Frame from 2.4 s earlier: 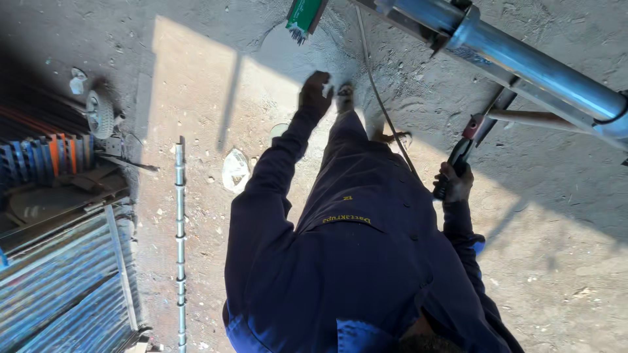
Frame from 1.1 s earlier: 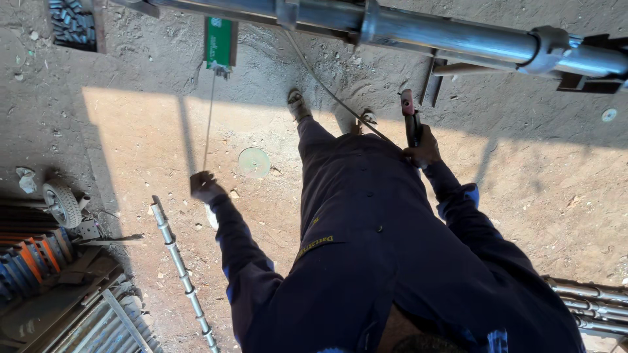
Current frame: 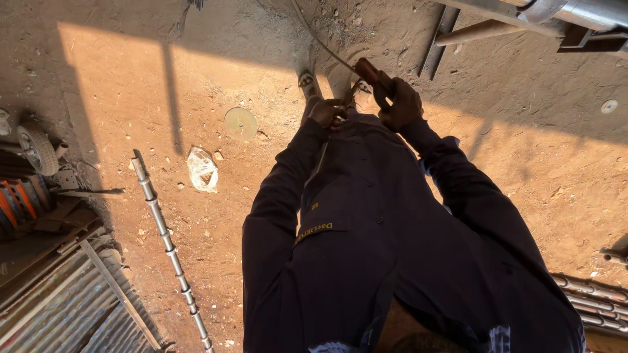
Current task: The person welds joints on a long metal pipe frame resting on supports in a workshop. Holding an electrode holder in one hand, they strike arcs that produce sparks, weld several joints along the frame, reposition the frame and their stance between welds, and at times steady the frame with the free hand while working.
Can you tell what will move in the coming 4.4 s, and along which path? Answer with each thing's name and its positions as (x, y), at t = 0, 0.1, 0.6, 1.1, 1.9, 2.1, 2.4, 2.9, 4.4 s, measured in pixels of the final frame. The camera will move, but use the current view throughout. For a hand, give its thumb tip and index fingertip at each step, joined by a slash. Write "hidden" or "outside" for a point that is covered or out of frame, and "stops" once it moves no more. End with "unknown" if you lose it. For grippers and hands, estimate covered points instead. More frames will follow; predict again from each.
red and black electrode holder: (379, 83) (375, 75) (382, 85) (377, 86) (371, 53) (395, 50) (515, 32) outside outside
thin welding rod: (321, 162) (332, 123) (283, 72) (273, 57) outside outside outside outside outside
black welding cable: (332, 53) (326, 45) (323, 69) (320, 51) (326, 63) (332, 83) (305, 78) (342, 74) (362, 93)
left hand: (351, 99)/(354, 85) (342, 81)/(343, 64) (283, 77)/(293, 63) (283, 59)/(293, 45) (344, 91)/(356, 63) (354, 107)/(361, 98) (327, 79)/(321, 75) (352, 77)/(339, 82) (378, 92)/(364, 101)
right hand: (385, 107)/(391, 89) (378, 90)/(387, 80) (381, 109)/(377, 91) (376, 112)/(372, 85) (358, 96)/(375, 40) (381, 101)/(386, 46) (497, 92)/(497, 31) (624, 14)/outside outside

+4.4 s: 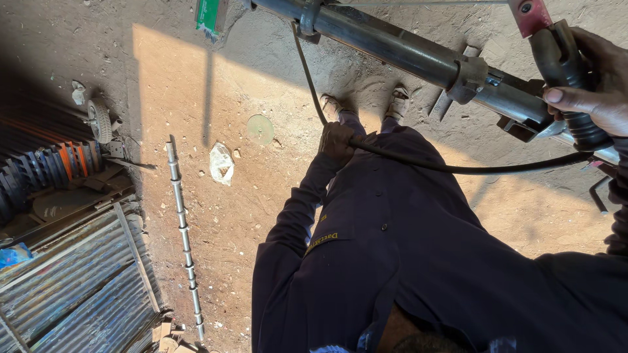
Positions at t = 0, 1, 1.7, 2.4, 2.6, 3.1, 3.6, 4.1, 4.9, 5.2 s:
red and black electrode holder: (557, 61) (524, 72) (518, 62) (513, 66) (510, 63) (542, 64) (536, 59) (537, 59) (496, 71) (508, 57)
thin welding rod: (427, 2) (397, 15) (397, 3) (396, 5) outside outside outside outside (386, 9) outside
black welding cable: (339, 139) (339, 137) (339, 126) (337, 126) (335, 126) (337, 127) (335, 130) (335, 129) (334, 124) (332, 124)
left hand: (362, 138)/(348, 143) (360, 137)/(353, 140) (358, 125)/(362, 124) (355, 124)/(345, 127) (353, 125)/(342, 128) (362, 132)/(357, 130) (364, 133)/(355, 133) (358, 129)/(353, 131) (349, 123)/(346, 125) (349, 123)/(341, 126)
right hand: (540, 97)/(559, 48) (508, 135)/(537, 48) (499, 105)/(520, 35) (492, 122)/(531, 34) (489, 110)/(524, 34) (516, 116)/(551, 33) (516, 111)/(547, 35) (516, 109)/(541, 37) (477, 127)/(515, 40) (481, 110)/(519, 32)

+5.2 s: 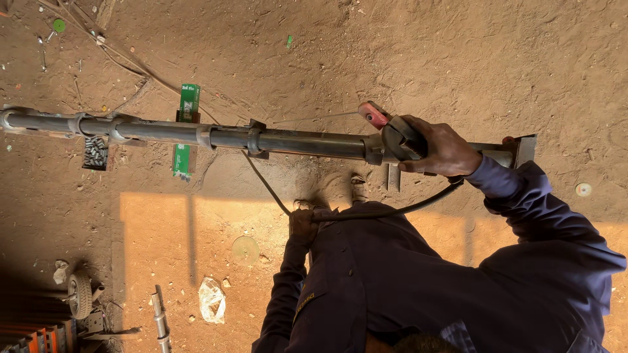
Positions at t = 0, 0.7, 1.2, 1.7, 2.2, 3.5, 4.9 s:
red and black electrode holder: (399, 134) (400, 138) (396, 139) (413, 139) (412, 139) (397, 138) (407, 172)
black welding cable: (302, 218) (301, 218) (301, 219) (302, 223) (303, 224) (300, 222) (289, 230)
right hand: (400, 171)/(399, 119) (402, 170)/(401, 125) (399, 174)/(396, 124) (415, 175)/(408, 123) (417, 177)/(410, 123) (399, 171)/(395, 123) (402, 211)/(412, 156)

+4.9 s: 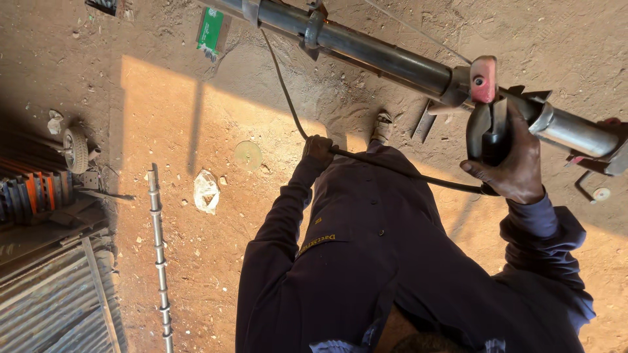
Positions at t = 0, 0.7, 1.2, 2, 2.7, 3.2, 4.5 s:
red and black electrode holder: (488, 120) (406, 185) (389, 184) (382, 182) (367, 177) (368, 171) (370, 166)
thin welding rod: (409, 27) (376, 85) (363, 91) (358, 94) (345, 93) (346, 88) (347, 82)
black welding cable: (318, 146) (290, 169) (283, 178) (282, 179) (283, 180) (283, 182) (281, 185)
left hand: (340, 145)/(331, 149) (316, 166)/(307, 169) (309, 172)/(300, 175) (308, 173)/(299, 176) (305, 171)/(295, 172) (305, 171)/(295, 172) (303, 176)/(296, 176)
right hand: (460, 162)/(503, 102) (376, 206)/(425, 172) (360, 204)/(409, 171) (356, 205)/(401, 169) (346, 200)/(391, 162) (346, 196)/(389, 156) (349, 193)/(391, 155)

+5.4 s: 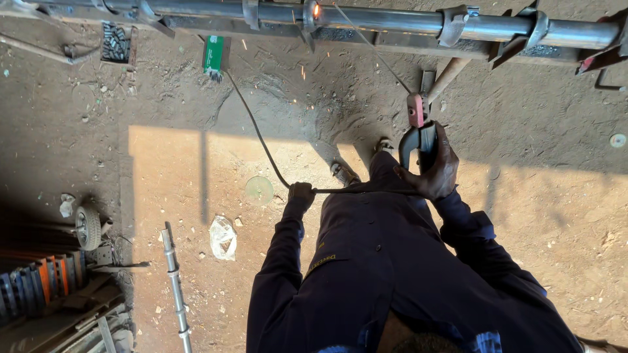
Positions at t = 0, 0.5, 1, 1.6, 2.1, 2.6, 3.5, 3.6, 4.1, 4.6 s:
red and black electrode holder: (421, 140) (436, 118) (443, 104) (365, 106) (372, 98) (371, 95) (373, 86) (373, 88) (366, 81) (354, 77)
thin welding rod: (372, 47) (372, 38) (369, 31) (330, 22) (358, 15) (352, 23) (309, 35) (298, 34) (278, 34) (305, 26)
black welding cable: (300, 190) (313, 181) (318, 151) (310, 84) (287, 97) (306, 97) (355, 72) (359, 72) (348, 70) (336, 68)
long steel pipe with collars: (251, 10) (251, 10) (251, 10) outside (249, 8) (249, 18) (248, 32) (246, 40) (245, 47) (253, 36)
left hand: (321, 186)/(312, 190) (332, 178)/(323, 183) (351, 164)/(342, 161) (274, 54)/(257, 21) (287, 56)/(279, 16) unknown
right hand: (396, 166)/(437, 120) (415, 150)/(446, 100) (445, 131)/(436, 93) (353, 131)/(369, 100) (353, 123)/(376, 95) (352, 120)/(380, 85) (364, 113)/(380, 72) (365, 115)/(380, 72) (362, 109)/(371, 62) (337, 104)/(360, 70)

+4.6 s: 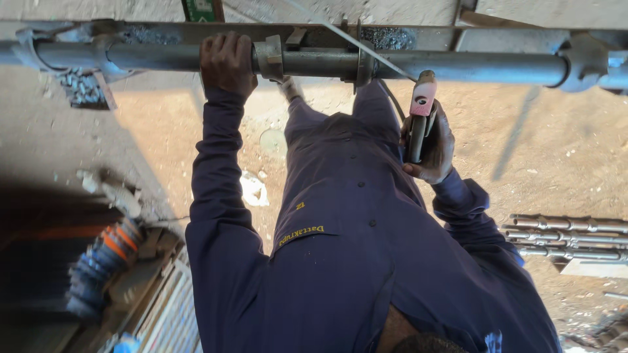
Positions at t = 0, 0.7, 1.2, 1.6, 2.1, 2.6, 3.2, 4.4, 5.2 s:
red and black electrode holder: (420, 118) (366, 176) (362, 164) (342, 166) (330, 172) (331, 163) (353, 166) (446, 136) (448, 135)
thin welding rod: (343, 35) (361, 71) (327, 43) (291, 47) (276, 61) (284, 64) (319, 43) (415, 39) (413, 36)
black welding cable: (394, 101) (312, 137) (271, 130) (254, 129) (246, 126) (274, 120) (297, 129) (346, 113) (349, 113)
long steel pipe with collars: (270, 59) (282, 55) (261, 54) (261, 54) (261, 54) (261, 54) (261, 54) (267, 36) (269, 38)
left hand: (243, 59)/(244, 47) (295, 29)/outside unknown
right hand: (404, 164)/(425, 97) (341, 198)/(375, 165) (341, 188)/(377, 145) (322, 191)/(354, 146) (308, 199)/(340, 158) (309, 188)/(346, 155) (321, 191)/(369, 156) (415, 171)/(458, 120) (418, 171)/(462, 119)

